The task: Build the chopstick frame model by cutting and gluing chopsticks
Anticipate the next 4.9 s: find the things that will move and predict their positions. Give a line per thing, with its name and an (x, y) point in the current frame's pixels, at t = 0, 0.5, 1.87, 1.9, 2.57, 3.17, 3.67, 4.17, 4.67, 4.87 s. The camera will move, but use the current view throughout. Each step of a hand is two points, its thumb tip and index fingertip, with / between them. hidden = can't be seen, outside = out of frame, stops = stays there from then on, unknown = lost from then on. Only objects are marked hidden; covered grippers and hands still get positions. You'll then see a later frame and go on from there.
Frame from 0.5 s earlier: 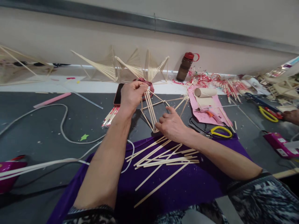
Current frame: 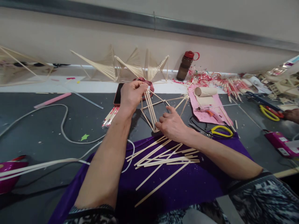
chopstick frame model: (158, 110) (158, 110) (157, 110) (157, 110) (168, 107) (165, 109) stops
right hand: (161, 125)/(161, 128) (161, 124)/(162, 128) (164, 120)/(163, 122) (165, 118)/(164, 119) (189, 91)/(184, 95) (178, 98)/(176, 101) stops

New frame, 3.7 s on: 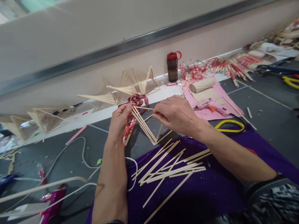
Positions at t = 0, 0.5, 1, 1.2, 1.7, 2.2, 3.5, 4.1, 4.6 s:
right hand: (155, 113)/(157, 115) (155, 114)/(158, 115) (154, 114)/(157, 116) (154, 114)/(157, 116) (154, 115)/(157, 115) (154, 115)/(157, 116) (136, 112)/(135, 109) (134, 112)/(134, 111) (134, 112)/(134, 112)

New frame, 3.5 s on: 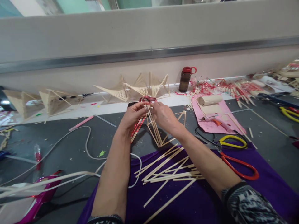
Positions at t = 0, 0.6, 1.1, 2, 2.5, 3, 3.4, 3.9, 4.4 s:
left hand: (150, 108)/(151, 104) (149, 106)/(150, 105) (149, 106)/(151, 105) (150, 106)/(150, 105) (150, 115)/(152, 108) (147, 111)/(149, 107) (150, 107)/(152, 106) (149, 108)/(151, 106) (145, 109)/(147, 103)
right hand: (153, 110)/(151, 109) (150, 110)/(149, 110) (151, 110)/(149, 111) (152, 111)/(151, 111) (175, 99)/(175, 106) (175, 99)/(175, 106) (178, 97)/(175, 102) (175, 99)/(174, 106) (172, 103)/(172, 109)

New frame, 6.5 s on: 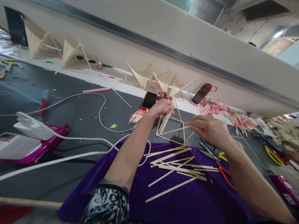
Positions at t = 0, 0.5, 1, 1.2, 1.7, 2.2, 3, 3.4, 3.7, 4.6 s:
chopstick frame model: (171, 123) (174, 122) (174, 122) (174, 122) (174, 124) (179, 122) stops
single wooden chopstick: hidden hidden hidden hidden hidden hidden hidden hidden (185, 169) (196, 170)
left hand: (176, 108)/(177, 110) (177, 107)/(177, 108) (177, 109)/(178, 108) (177, 111)/(178, 108) (178, 112)/(178, 111) (181, 116)/(179, 116) (179, 121)/(175, 121) (178, 148)/(177, 146) (171, 170)/(171, 164) (174, 165)/(172, 164)
right hand: (192, 127)/(189, 127) (193, 123)/(191, 123) (194, 123)/(191, 122) (197, 125)/(193, 120) (197, 133)/(193, 127) (199, 124)/(193, 120) (219, 160)/(215, 156) (244, 174)/(239, 168) (212, 166)/(207, 164) (208, 152)/(202, 149)

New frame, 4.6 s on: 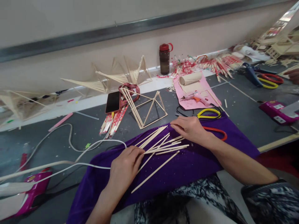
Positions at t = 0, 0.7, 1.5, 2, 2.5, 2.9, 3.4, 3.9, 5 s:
single wooden chopstick: (167, 149) (134, 111) (167, 113) (145, 99) (132, 106) (132, 106) (134, 107) stops
left hand: (144, 156)/(145, 155) (146, 132)/(145, 131) (169, 138)/(167, 139) (144, 128)/(143, 124) (135, 115)/(136, 109) (136, 117)/(140, 113) (139, 120)/(141, 116) (141, 121)/(143, 116) (142, 120)/(143, 115)
right hand: (174, 127)/(171, 126) (173, 128)/(169, 128) (167, 129)/(165, 129) (145, 110)/(140, 110) (127, 100)/(128, 100) (130, 102)/(129, 102) (133, 104)/(132, 103) (133, 104)/(132, 102) (135, 103)/(132, 103)

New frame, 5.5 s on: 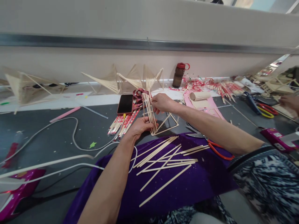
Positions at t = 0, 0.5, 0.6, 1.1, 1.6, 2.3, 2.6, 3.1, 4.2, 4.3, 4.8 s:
right hand: (152, 106)/(153, 110) (151, 103)/(151, 105) (151, 102)/(151, 105) (153, 103)/(153, 106) (154, 99)/(154, 101) (163, 127)/(162, 126) (159, 130)/(158, 128) (158, 131)/(158, 128) (157, 130)/(158, 127) (157, 129)/(158, 127) (156, 121)/(157, 118)

